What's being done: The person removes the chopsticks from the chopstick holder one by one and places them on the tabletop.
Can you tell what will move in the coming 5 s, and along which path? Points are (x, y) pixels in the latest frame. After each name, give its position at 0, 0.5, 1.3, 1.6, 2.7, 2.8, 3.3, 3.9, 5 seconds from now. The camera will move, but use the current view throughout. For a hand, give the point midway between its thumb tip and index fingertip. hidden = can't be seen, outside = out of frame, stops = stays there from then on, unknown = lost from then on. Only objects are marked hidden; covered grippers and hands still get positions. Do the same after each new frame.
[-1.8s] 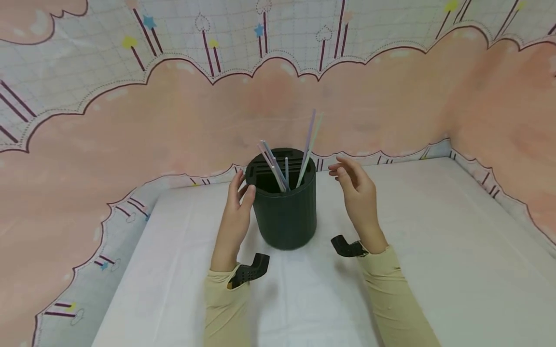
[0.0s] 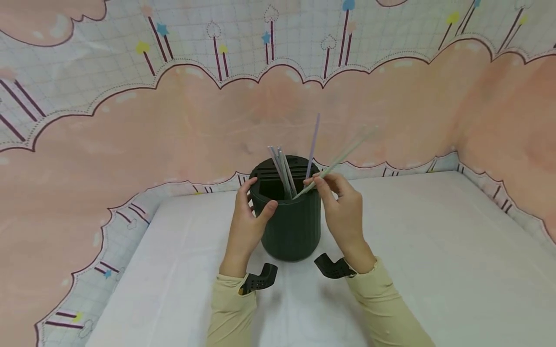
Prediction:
light green plastic straw: (334, 164) (393, 150) (361, 218) (362, 228) (362, 237) stops
purple plastic straw: (313, 150) (313, 150) (313, 150) (313, 150) (313, 150) (313, 150) (313, 150) (276, 163) (394, 150)
right hand: (309, 178) (367, 156) (348, 201) (350, 209) (332, 175) (326, 173) (301, 176) (282, 188) (371, 156)

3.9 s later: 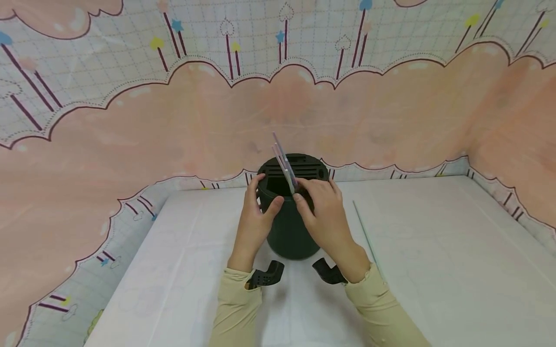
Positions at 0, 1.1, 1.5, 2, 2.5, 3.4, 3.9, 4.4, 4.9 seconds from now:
purple plastic straw: (285, 162) (408, 154) (361, 183) (355, 212) (353, 233) stops
light green plastic straw: hidden hidden hidden hidden hidden hidden hidden (295, 183) (310, 177)
right hand: (290, 188) (383, 159) (350, 184) (348, 213) (345, 226) (332, 176) (300, 184) (290, 196) (301, 188)

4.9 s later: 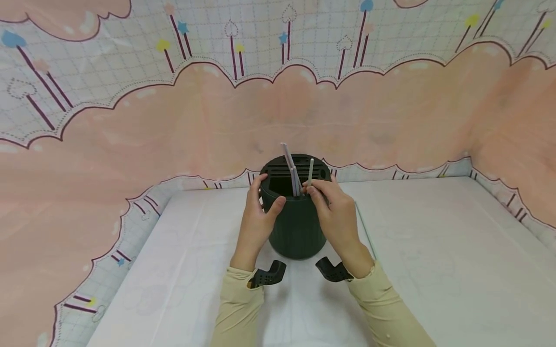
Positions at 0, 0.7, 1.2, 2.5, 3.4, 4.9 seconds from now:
light green plastic straw: (310, 174) (353, 164) (408, 157) (364, 229) (365, 243) (365, 243)
right hand: (301, 186) (342, 163) (407, 151) (355, 208) (347, 205) (288, 196)

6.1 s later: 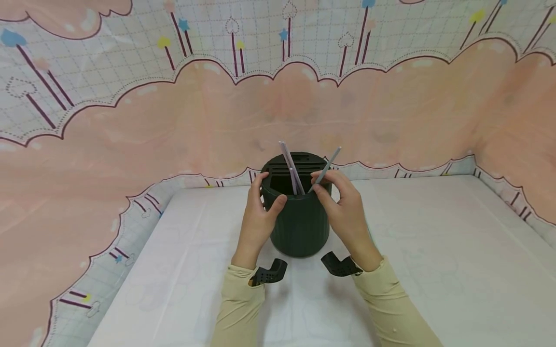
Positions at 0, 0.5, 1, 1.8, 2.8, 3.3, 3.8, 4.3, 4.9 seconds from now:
light blue plastic straw: (325, 170) (347, 169) (398, 159) (359, 200) (356, 230) (353, 234) stops
right hand: (307, 181) (333, 170) (388, 154) (351, 187) (345, 217) (342, 200) (327, 175) (298, 181) (283, 194)

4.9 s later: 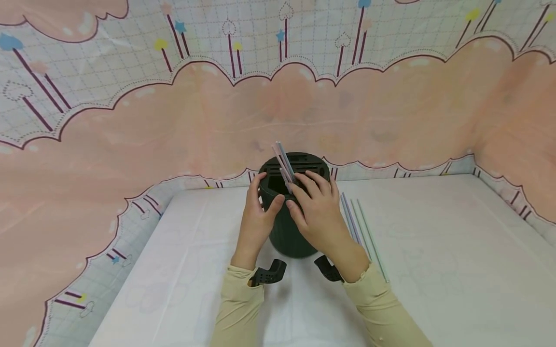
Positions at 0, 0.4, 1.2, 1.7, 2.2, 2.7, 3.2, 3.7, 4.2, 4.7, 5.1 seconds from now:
purple plastic straw: (286, 179) (299, 176) (348, 168) (400, 163) (369, 179) (362, 203) (364, 225) (366, 235) stops
right hand: (283, 194) (288, 193) (335, 168) (397, 155) (359, 169) (351, 191) (350, 205) (345, 216) (344, 217) (343, 202) (336, 182)

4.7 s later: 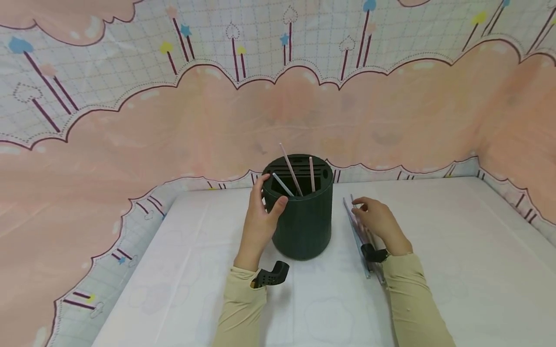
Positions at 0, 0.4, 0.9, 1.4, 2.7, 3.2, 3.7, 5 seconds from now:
pink plastic straw: (312, 175) (312, 175) (312, 175) (312, 175) (351, 173) (400, 169) (379, 184) (356, 229)
right hand: (346, 207) (338, 186) (327, 180) (311, 186) (339, 169) (404, 157) (381, 164) (344, 205)

